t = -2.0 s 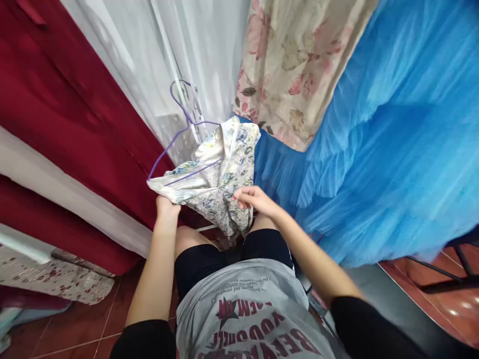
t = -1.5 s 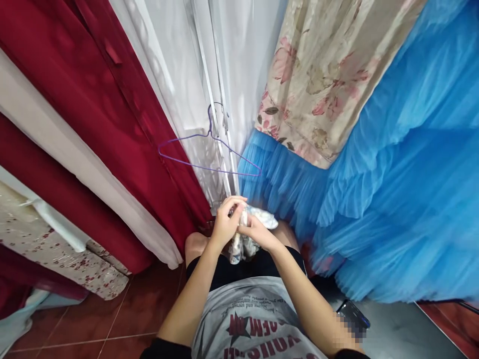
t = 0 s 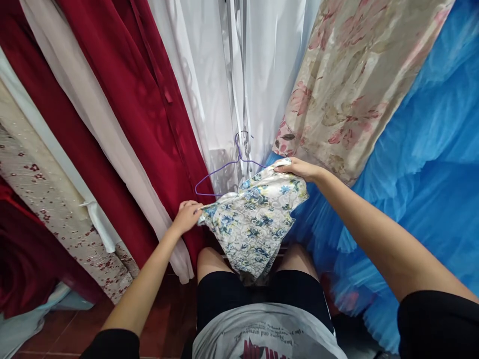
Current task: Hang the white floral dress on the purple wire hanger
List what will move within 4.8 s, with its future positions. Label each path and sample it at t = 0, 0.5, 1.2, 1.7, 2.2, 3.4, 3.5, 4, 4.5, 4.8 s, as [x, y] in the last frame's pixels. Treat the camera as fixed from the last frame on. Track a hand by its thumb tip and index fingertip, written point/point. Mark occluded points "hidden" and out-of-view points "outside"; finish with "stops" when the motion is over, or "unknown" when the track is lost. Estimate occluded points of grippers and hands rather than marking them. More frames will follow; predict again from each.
white floral dress: [253, 217] [248, 221] [257, 220] [198, 262] [259, 219] [258, 221] [262, 222] [255, 221] [256, 218] [258, 215]
purple wire hanger: [238, 174] [243, 170] [244, 167] [195, 203] [262, 169] [252, 174] stops
left hand: [201, 210]/[206, 212] [211, 170]/[209, 164] [221, 167]/[218, 170] [211, 156]/[225, 164] unknown
right hand: [274, 173]/[272, 172] [275, 178]/[269, 175] [278, 161]/[294, 169] [258, 194]/[254, 184] [325, 179]/[320, 182] [308, 175]/[305, 179] [308, 187]/[310, 185] [255, 243]/[264, 252] [258, 245]/[265, 255] [260, 245]/[264, 254]

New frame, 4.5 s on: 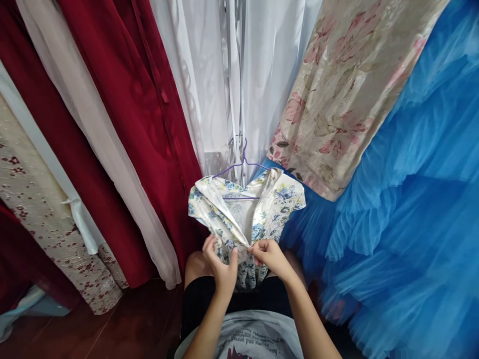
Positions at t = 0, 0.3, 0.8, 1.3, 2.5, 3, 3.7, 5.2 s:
white floral dress: [247, 221] [249, 219] [246, 218] [244, 219] [257, 220] [278, 223] [266, 277] [247, 236]
left hand: [234, 248]/[219, 239] [250, 252]/[251, 257] [245, 255]/[247, 260] [252, 256]/[251, 262] [213, 201]/[216, 204] [271, 206]/[276, 208] [230, 243]/[224, 244] [219, 180]/[220, 179]
right hand: [247, 249]/[254, 259] [249, 250]/[253, 258] [248, 251]/[247, 259] [250, 174]/[247, 178] [258, 210]/[256, 216] [284, 212]/[263, 220] [282, 264]/[278, 257] [288, 205]/[287, 179]

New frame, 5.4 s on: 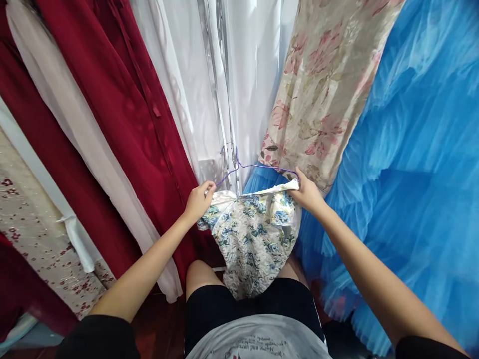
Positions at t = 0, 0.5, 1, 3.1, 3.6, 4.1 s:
white floral dress: [251, 234] [249, 230] [239, 232] hidden [236, 239] [239, 236]
purple wire hanger: [245, 177] [237, 178] [225, 184] stops
left hand: [215, 189]/[218, 189] [190, 189]/[196, 189] [203, 182]/[205, 187] unknown
right hand: [288, 190]/[294, 168] [281, 177]/[274, 183] [278, 182]/[265, 192] [247, 267]/[239, 272] [245, 236]/[253, 247] [246, 237]/[250, 248]

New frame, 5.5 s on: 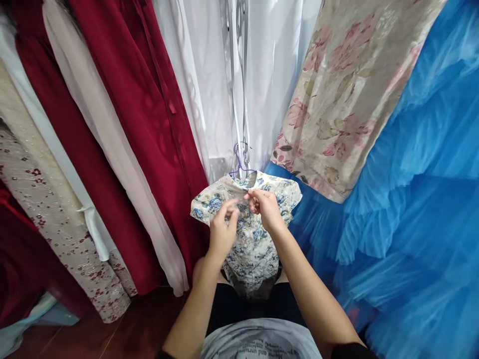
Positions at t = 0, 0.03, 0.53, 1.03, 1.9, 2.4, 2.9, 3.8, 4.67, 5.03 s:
white floral dress: [249, 229] [249, 229] [245, 218] [261, 219] [265, 254] [310, 284] [283, 244] [251, 222] [248, 226] [261, 224]
left hand: [239, 213]/[241, 206] [238, 206]/[241, 198] [196, 179]/[198, 180] [218, 221]/[217, 221] [262, 219]/[265, 218] [291, 298]/[296, 287] [250, 250]/[238, 259] [199, 209]/[193, 209] [220, 177]/[217, 180] [229, 179]/[219, 188]
right hand: [249, 191]/[245, 199] [250, 191]/[245, 199] [249, 208]/[247, 217] [268, 221]/[266, 228] [268, 227]/[262, 238] [318, 262]/[302, 257] unknown

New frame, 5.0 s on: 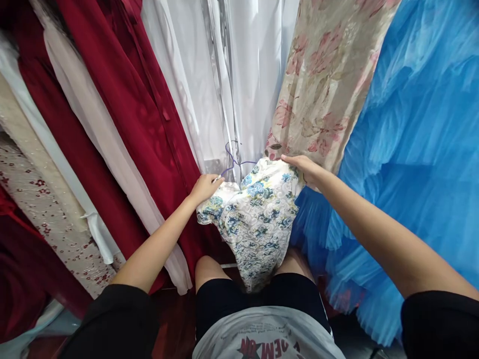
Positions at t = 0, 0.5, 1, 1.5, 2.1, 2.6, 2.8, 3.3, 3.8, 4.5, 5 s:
white floral dress: [254, 217] [239, 245] [207, 245] [245, 209] [248, 219] [241, 216] [243, 216] [250, 216] [251, 213] [243, 218] [248, 211]
purple wire hanger: [239, 172] [213, 202] [223, 205] [258, 173] [244, 181] stops
left hand: [224, 178]/[215, 187] [202, 170]/[205, 186] [252, 162]/[256, 178] [206, 193]/[223, 192] [243, 243]/[238, 234] [247, 248]/[245, 240] [247, 240]/[241, 231] [257, 246]/[249, 236] [259, 243]/[252, 235] [233, 256]/[228, 252] [254, 243]/[254, 246]
right hand: [279, 156]/[279, 163] [275, 232]/[256, 216] [254, 219]/[255, 182] [280, 185]/[282, 168] [277, 216]/[279, 211] [245, 239]/[248, 257] [247, 248]/[250, 262] [261, 258]/[264, 271] [262, 236]/[266, 250] [256, 231]/[259, 243] [251, 238]/[255, 251]

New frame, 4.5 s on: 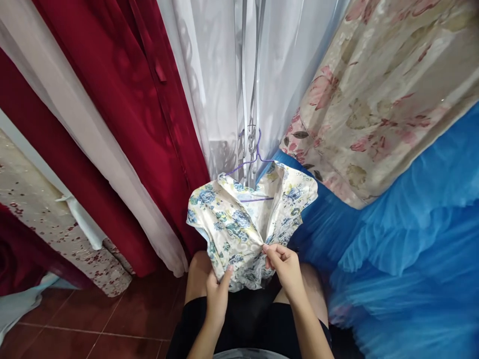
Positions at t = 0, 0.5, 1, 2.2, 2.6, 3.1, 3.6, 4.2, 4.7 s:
white floral dress: [249, 221] [258, 218] [254, 225] [262, 214] [290, 243] [284, 283] [246, 240] [234, 232] [264, 244]
left hand: [233, 264]/[227, 256] [260, 258]/[259, 260] [268, 276]/[266, 283] [203, 201]/[198, 207] [258, 216]/[261, 215] [275, 266]/[271, 264] [203, 211]/[200, 209] [216, 191]/[221, 189] [222, 184]/[225, 180]
right hand: [264, 244]/[266, 258] [259, 256]/[262, 271] [271, 210]/[269, 219] [252, 219]/[255, 228] [317, 228]/[313, 232] [293, 255]/[273, 248] [274, 212]/[267, 196] [263, 213]/[259, 215] [321, 207]/[312, 195]

